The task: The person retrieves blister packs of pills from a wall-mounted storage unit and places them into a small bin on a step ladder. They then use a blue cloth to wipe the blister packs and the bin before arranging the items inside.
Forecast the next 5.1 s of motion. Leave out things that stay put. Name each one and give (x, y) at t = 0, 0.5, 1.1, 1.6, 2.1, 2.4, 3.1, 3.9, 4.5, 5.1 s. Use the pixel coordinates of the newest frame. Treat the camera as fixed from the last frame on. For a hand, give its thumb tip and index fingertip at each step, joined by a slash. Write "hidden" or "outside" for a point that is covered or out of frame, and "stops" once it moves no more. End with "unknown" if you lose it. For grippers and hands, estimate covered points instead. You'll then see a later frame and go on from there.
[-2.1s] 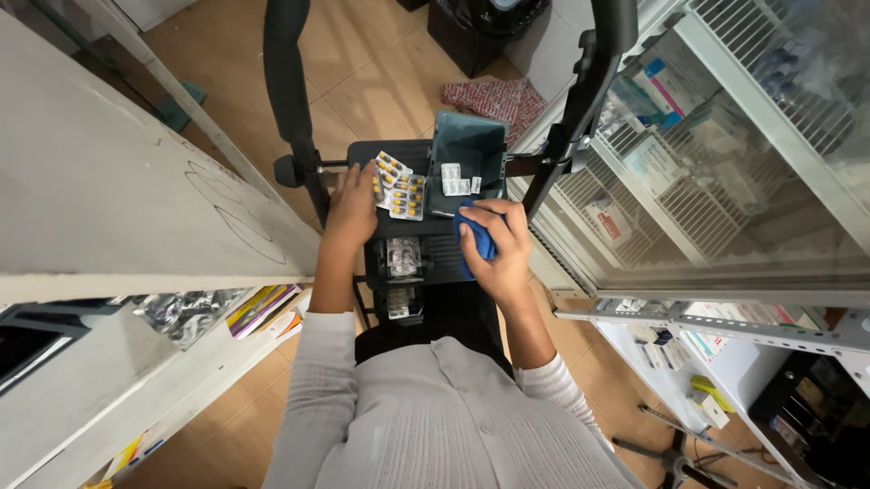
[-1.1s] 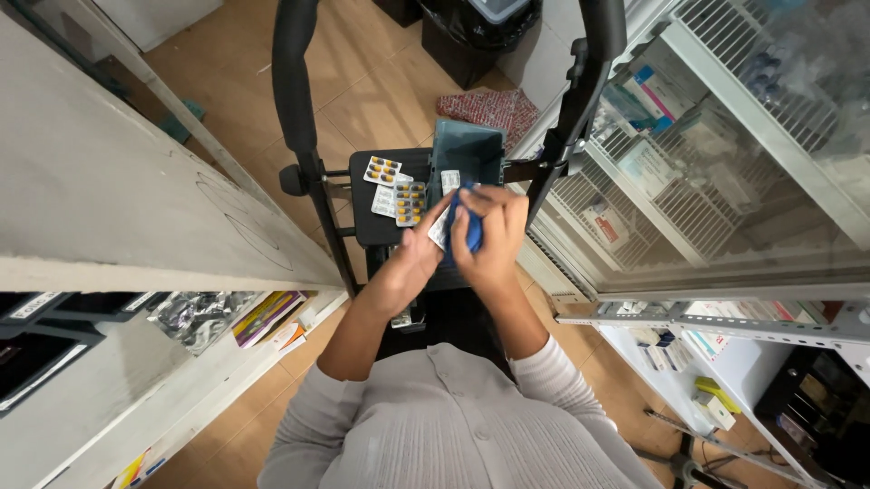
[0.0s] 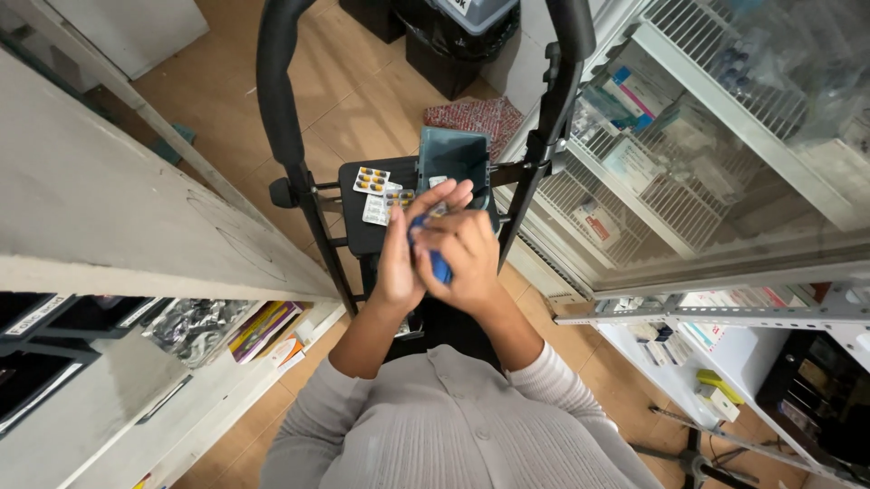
blue cloth: (435, 255) (433, 258) (443, 240) (525, 221) (480, 227) (460, 241) (462, 213) (470, 213) (473, 260) (440, 253)
small capsule blister pack: (436, 213) (434, 212) (422, 227) (435, 203) (447, 182) stops
small yellow capsule blister pack: (371, 181) (371, 181) (371, 181) (371, 181) (371, 181) (376, 167) (422, 184) (438, 205) (444, 208) (434, 224)
left hand: (390, 204)/(450, 183) (374, 204)/(452, 185) (398, 201)/(453, 183) (466, 143)/(459, 113) (378, 175)/(370, 144) (388, 188)/(371, 160) (408, 201)/(426, 176) (431, 219)/(449, 192) (441, 218)/(451, 184) (374, 196)/(467, 167)
right hand: (421, 243)/(420, 232) (418, 243)/(418, 234) (428, 226)/(433, 217) (525, 204)/(529, 195) (472, 215)/(473, 205) (447, 228)/(446, 218) (450, 205)/(457, 187) (455, 207)/(463, 197) (460, 257)/(462, 239) (424, 256)/(430, 253)

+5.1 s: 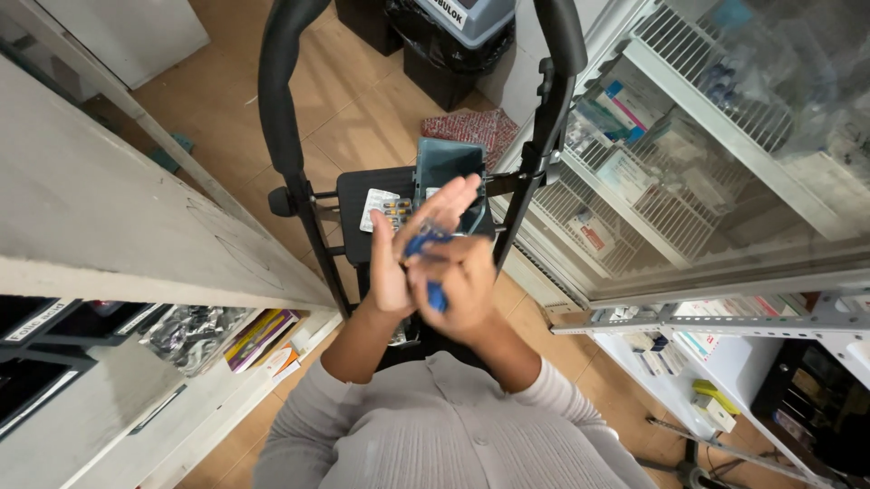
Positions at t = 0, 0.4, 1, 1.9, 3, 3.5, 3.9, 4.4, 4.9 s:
blue cloth: (431, 265) (460, 239) (462, 235) (462, 252) (446, 253) (459, 248) (482, 248) (488, 245) (477, 276)
small yellow capsule blister pack: (423, 238) (428, 246) (439, 246) (436, 181) stops
large yellow-gray capsule blister pack: (397, 213) (397, 213) (397, 213) hidden (389, 226) (430, 260) (457, 249) (458, 249) (452, 278)
left hand: (364, 208)/(458, 180) (375, 206)/(466, 182) (423, 213)/(472, 208) (415, 149)/(415, 138) (398, 254)/(375, 205) (442, 292)/(451, 216) (439, 276)/(470, 216) (442, 266)/(475, 220) (448, 240)/(452, 237)
right hand: (414, 268)/(420, 266) (446, 227)/(453, 216) (452, 228)/(458, 216) (451, 243)/(454, 233) (434, 240)/(435, 230) (444, 254)/(456, 228) (471, 237)/(484, 224) (465, 249)/(476, 244) (469, 270)/(484, 243)

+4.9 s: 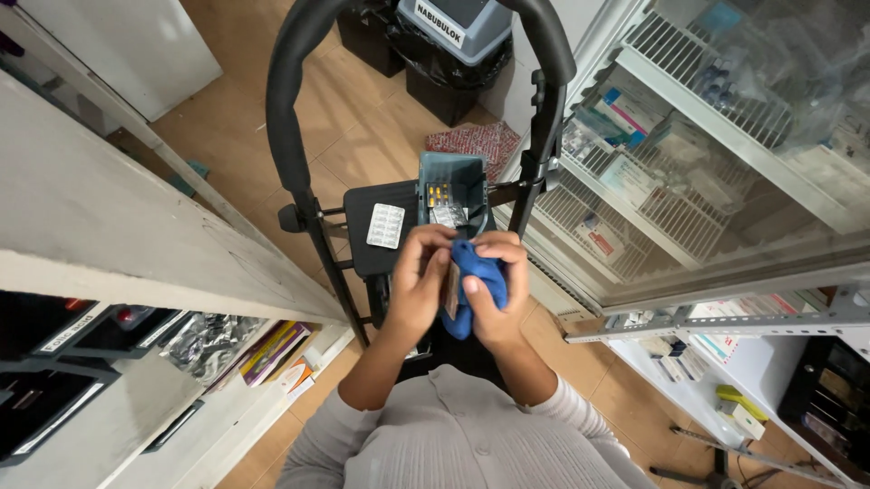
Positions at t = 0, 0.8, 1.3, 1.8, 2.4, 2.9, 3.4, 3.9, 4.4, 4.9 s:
blue cloth: (476, 285) (471, 275) (455, 301) (434, 317) (465, 286) (457, 283) (500, 283) (491, 278) (515, 270) (478, 308)
large yellow-gray capsule blister pack: (451, 288) (447, 305) (436, 276) (433, 253) (422, 244) (413, 237) (465, 252) (472, 256) (485, 263) (461, 247)
left hand: (447, 252)/(451, 248) (425, 288)/(471, 223) (410, 280)/(458, 200) (401, 262)/(456, 187) (439, 263)/(480, 213) (380, 235)/(422, 185) (472, 259)/(439, 211) (453, 282)/(493, 230) (488, 290)/(502, 233) (466, 251)/(462, 206)
right hand: (467, 279)/(482, 253) (456, 275)/(470, 259) (439, 297)/(451, 279) (412, 320)/(435, 298) (448, 269)/(463, 255) (449, 278)/(461, 263) (519, 273)/(514, 242) (483, 270)/(496, 253) (510, 263)/(522, 249) (486, 302)/(488, 276)

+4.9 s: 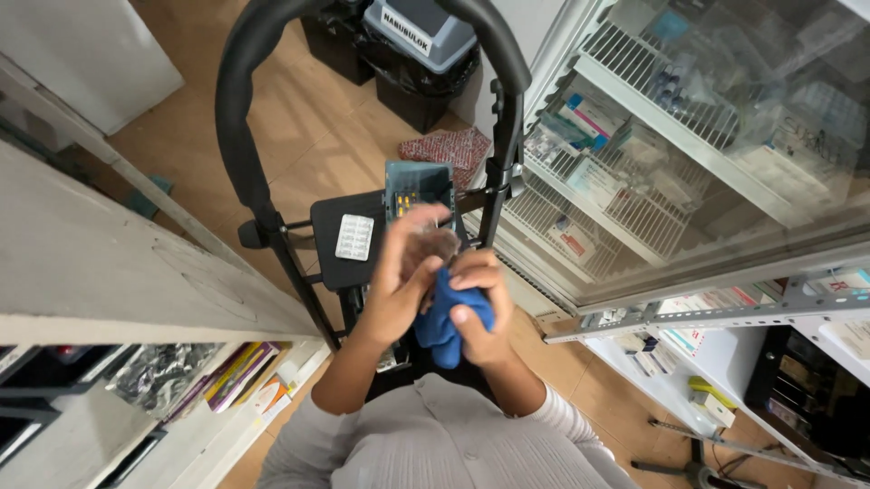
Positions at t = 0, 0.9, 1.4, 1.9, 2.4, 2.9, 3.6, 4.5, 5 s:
blue cloth: (449, 316) (415, 299) (417, 309) (413, 284) (450, 215) (447, 231) (413, 276) (513, 237) (534, 238)
large yellow-gray capsule blister pack: (430, 255) (395, 248) (404, 243) (414, 230) (412, 264) (400, 243) (421, 219) (474, 179) (469, 174)
left hand: (433, 260)/(429, 213) (359, 254)/(416, 204) (359, 265)/(409, 212) (350, 267)/(425, 208) (396, 258)/(416, 223) (379, 240)/(417, 203) (368, 238)/(437, 205) (488, 195)/(477, 156) (476, 185)/(463, 156)
right hand: (456, 310)/(458, 283) (406, 335)/(431, 287) (400, 350)/(408, 308) (388, 307)/(403, 285) (428, 228)/(444, 205) (426, 246)/(442, 224) (399, 297)/(418, 267) (503, 247)/(522, 229) (526, 247)/(542, 228)

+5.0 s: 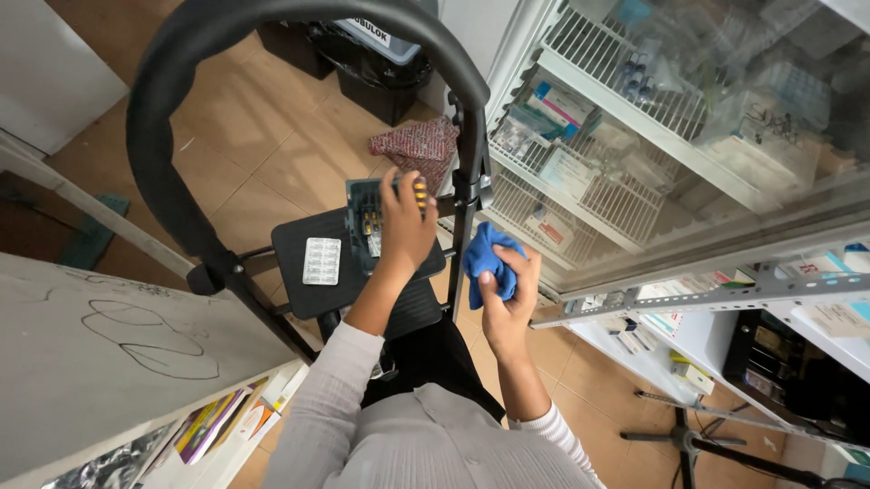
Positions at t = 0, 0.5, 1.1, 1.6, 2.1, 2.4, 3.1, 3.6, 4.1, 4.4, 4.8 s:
blue cloth: (492, 262) (460, 264) (409, 282) (377, 287) (365, 293) (366, 304) (365, 340) (377, 299) (397, 269) (389, 285) (346, 340)
large yellow-gray capsule blister pack: (419, 196) (389, 216) (348, 244) stops
large yellow-gray capsule blister pack: (322, 261) (322, 261) (322, 261) (323, 273) (335, 297) (337, 295) (341, 290) (343, 287) (355, 280) (350, 281) (335, 272)
left hand: (432, 201)/(415, 171) (421, 207)/(386, 178) (334, 251)/(303, 220) (310, 266)/(316, 234) (329, 327)/(343, 266) (316, 346)/(334, 254) (318, 339)/(338, 267) (327, 317)/(353, 266) (340, 284)/(354, 263) (333, 277)/(344, 254) (300, 291)/(326, 247)
right hand: (484, 272)/(499, 251) (452, 277)/(463, 254) (402, 296)/(409, 273) (371, 303)/(376, 276) (355, 306)/(357, 281) (358, 315)/(364, 295) (346, 348)/(353, 331) (363, 312)/(370, 299) (389, 278)/(395, 260) (388, 295)/(391, 274) (350, 347)/(353, 331)

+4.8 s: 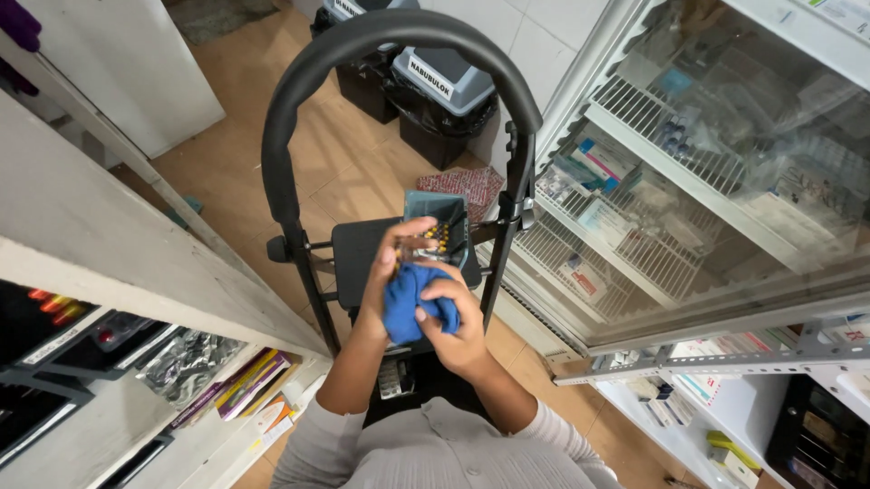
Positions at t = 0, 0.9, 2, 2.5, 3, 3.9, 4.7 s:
blue cloth: (417, 302) (427, 286) (418, 301) (514, 267) (509, 271) (447, 321) (473, 308)
large yellow-gray capsule blister pack: (405, 255) (404, 307) (412, 257) (443, 211) (441, 216) (437, 224) (437, 224)
left hand: (391, 249)/(412, 222) (385, 276)/(431, 220) (395, 254)/(433, 231) (459, 207)/(445, 180) (456, 211)/(440, 181) (375, 322)/(372, 316) (377, 327)/(361, 311)
right hand: (419, 309)/(425, 293) (422, 304)/(430, 276) (416, 315)/(422, 291) (509, 276)/(518, 256) (503, 277)/(509, 258) (434, 304)/(440, 290) (428, 324)/(436, 318)

